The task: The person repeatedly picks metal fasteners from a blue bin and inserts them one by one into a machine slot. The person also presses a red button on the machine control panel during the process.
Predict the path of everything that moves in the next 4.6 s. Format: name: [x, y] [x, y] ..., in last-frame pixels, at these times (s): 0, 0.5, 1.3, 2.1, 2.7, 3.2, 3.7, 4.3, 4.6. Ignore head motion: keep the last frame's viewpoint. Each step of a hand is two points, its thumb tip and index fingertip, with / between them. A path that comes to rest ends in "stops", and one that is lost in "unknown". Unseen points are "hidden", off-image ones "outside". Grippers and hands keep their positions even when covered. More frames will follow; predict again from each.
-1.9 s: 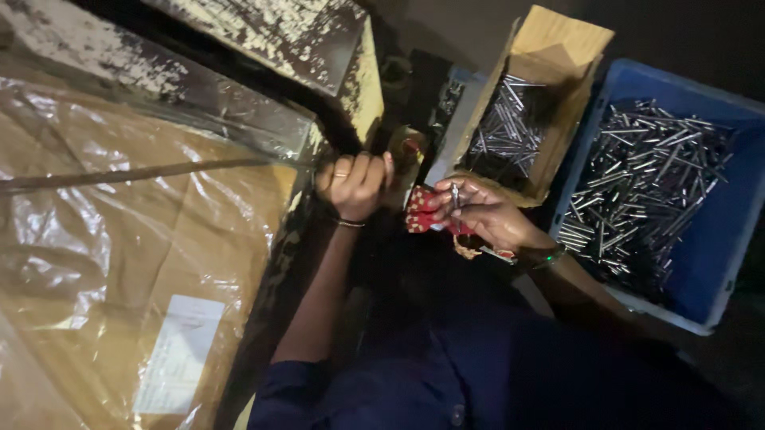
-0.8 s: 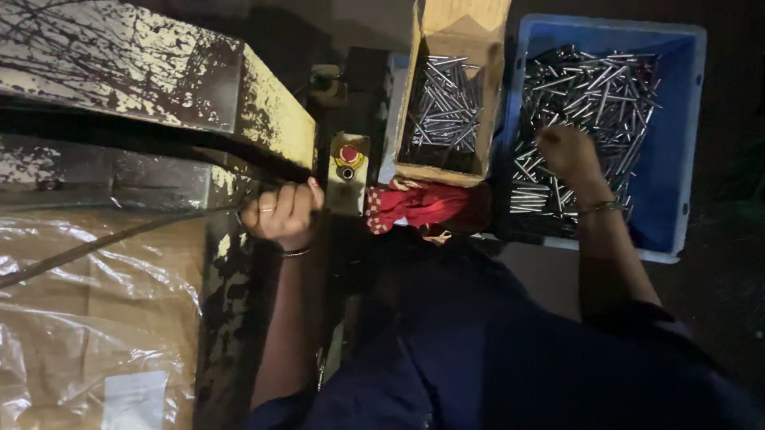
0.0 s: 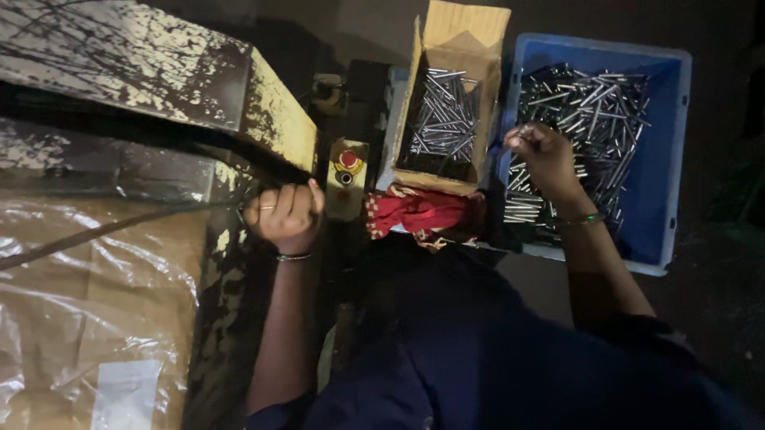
sliding machine door covered in plastic-wrapped cardboard: [96, 293] [14, 322] outside outside stops
steel pin: [521, 133] [422, 133] [341, 163] [337, 177] stops
left hand: [306, 177]/[304, 198] [307, 181]/[300, 201] [317, 202]/[313, 194] [290, 214]/[276, 194] [293, 209]/[304, 195] [292, 213]/[305, 198] stops
right hand: [511, 140]/[509, 137] [416, 138]/[417, 139] [353, 168]/[353, 154] [343, 190]/[345, 183] [349, 191]/[368, 188] [348, 191]/[366, 189] [346, 194]/[356, 184] [347, 194]/[362, 191] [345, 195]/[355, 188]

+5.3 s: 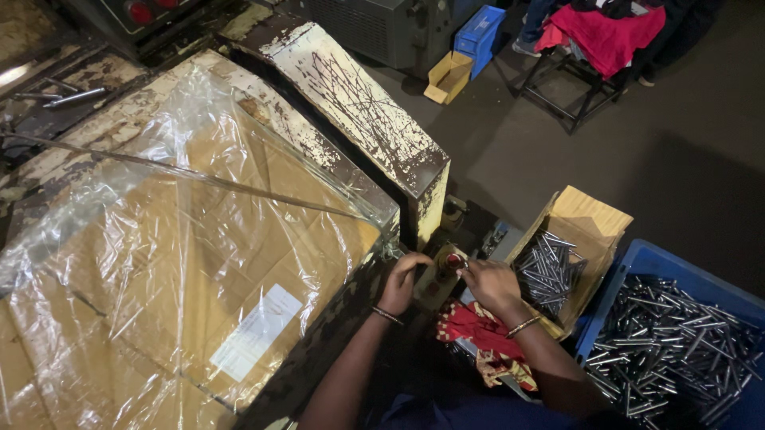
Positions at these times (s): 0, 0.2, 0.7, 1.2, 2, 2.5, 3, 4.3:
sliding machine door covered in plastic-wrapped cardboard: [186, 254] [186, 254] [186, 254] [167, 258] [171, 253] [166, 258] [185, 254] [154, 319]
steel pin: [460, 258] [459, 258] [458, 258] [456, 263] [455, 270] [454, 271] [466, 262] [341, 161]
left hand: [411, 270]/[426, 263] [409, 272]/[425, 263] [403, 278]/[401, 280] [403, 243]/[419, 258] [414, 263]/[415, 256] [412, 268]/[404, 267] [428, 266]/[421, 261] [404, 348]/[381, 349]
right hand: [460, 271]/[469, 269] [459, 271]/[468, 270] [458, 271]/[468, 269] [456, 279]/[464, 273] [455, 279]/[465, 278] [453, 280]/[464, 277] [468, 267]/[474, 261] [326, 140]/[320, 145]

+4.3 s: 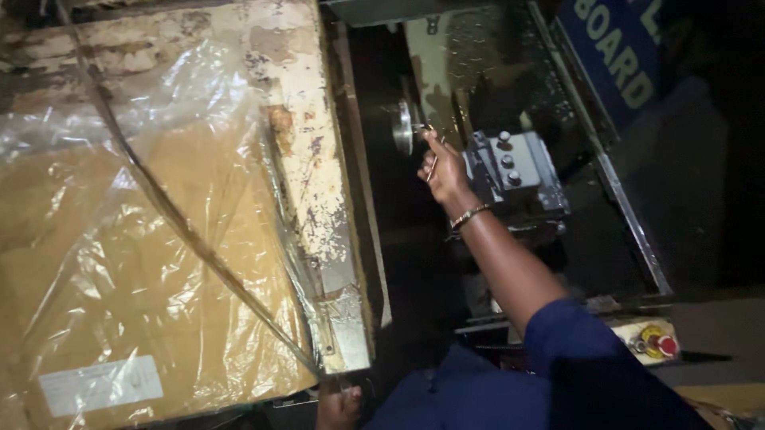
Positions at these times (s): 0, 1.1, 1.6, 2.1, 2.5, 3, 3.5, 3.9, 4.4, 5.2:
sliding machine door covered in plastic-wrapped cardboard: [149, 233] [133, 240] [136, 235] [123, 214] [123, 214] [123, 214] [123, 214] [123, 214] [119, 223] [192, 214]
steel pin: [432, 168] [419, 128] [424, 126] [415, 121] [416, 118] [415, 120] [415, 120] [413, 118] hidden hidden
steel pin: [422, 127] [423, 156] [426, 167] [423, 171] [421, 174] [420, 178] [420, 178] [417, 176] [419, 163] [449, 307]
left hand: [359, 383]/[348, 360] [351, 386]/[337, 360] [361, 377]/[355, 377] [305, 382]/[290, 370] [286, 373]/[275, 373] [286, 375]/[282, 374] [281, 368]/[280, 375] [369, 409]/[355, 388] [390, 386]/[378, 381] [388, 375]/[380, 371]
right hand: [430, 135]/[421, 137] [430, 115]/[422, 124] [432, 118]/[433, 123] [403, 139]/[417, 116] [398, 139]/[421, 114] [399, 141]/[421, 115] [399, 141]/[421, 116] [410, 131]/[418, 115] [414, 121]/[414, 119] [454, 319]/[459, 303]

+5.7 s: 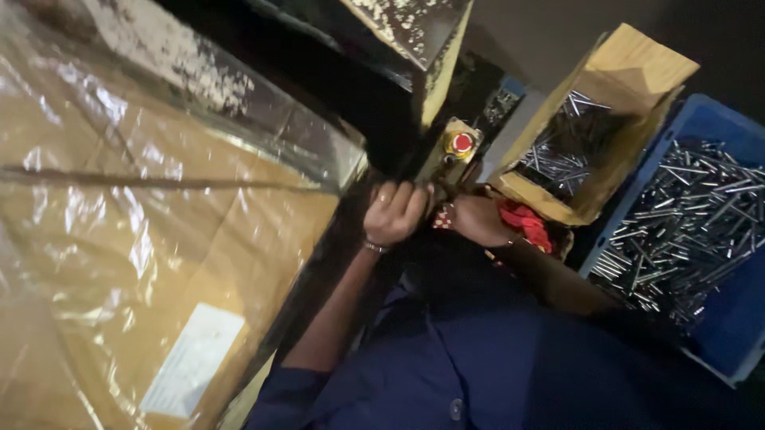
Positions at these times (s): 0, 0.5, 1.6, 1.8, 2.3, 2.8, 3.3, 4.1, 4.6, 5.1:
sliding machine door covered in plastic-wrapped cardboard: [149, 257] [150, 240] [179, 227] [179, 226] [202, 216] [199, 211] [193, 209] [144, 210] [117, 212] [108, 208]
steel pin: [445, 211] [437, 215] [573, 176] hidden hidden hidden hidden hidden hidden hidden
steel pin: hidden hidden hidden hidden hidden hidden hidden [535, 190] [467, 192] [471, 178]
left hand: [426, 183]/[418, 191] [425, 169]/[415, 182] [418, 160]/[407, 179] [416, 159]/[404, 180] [416, 160]/[405, 179] [414, 162]/[402, 184] [412, 161]/[402, 180] [408, 179]/[397, 197] [408, 190]/[400, 196] [405, 192]/[400, 193]
right hand: [437, 218]/[449, 216] [437, 222]/[430, 209] [610, 171]/[612, 175] [608, 162]/[617, 144] [684, 192]/[691, 183] [618, 230]/[627, 222] [590, 232]/[584, 231] [537, 203]/[535, 185] [472, 192]/[472, 188] [460, 174]/[450, 170]

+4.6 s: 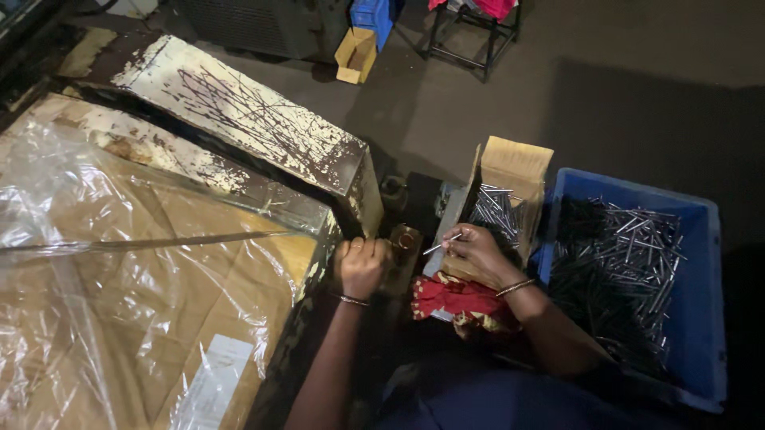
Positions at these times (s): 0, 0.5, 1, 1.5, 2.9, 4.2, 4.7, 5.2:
sliding machine door covered in plastic-wrapped cardboard: [149, 287] [142, 284] [105, 294] [106, 302] [108, 296] [119, 295] stops
steel pin: [441, 245] [441, 232] [419, 238] [416, 238] [413, 247] [418, 262] stops
left hand: [386, 244]/[380, 250] [384, 247]/[380, 248] [388, 256]/[387, 251] [383, 263]/[380, 254] [384, 256]/[379, 249] [380, 258]/[377, 254] stops
right hand: [446, 244]/[445, 241] [431, 229]/[423, 228] [421, 248]/[422, 241] [420, 245]/[423, 238] [413, 262]/[421, 249] [415, 268]/[420, 262] stops

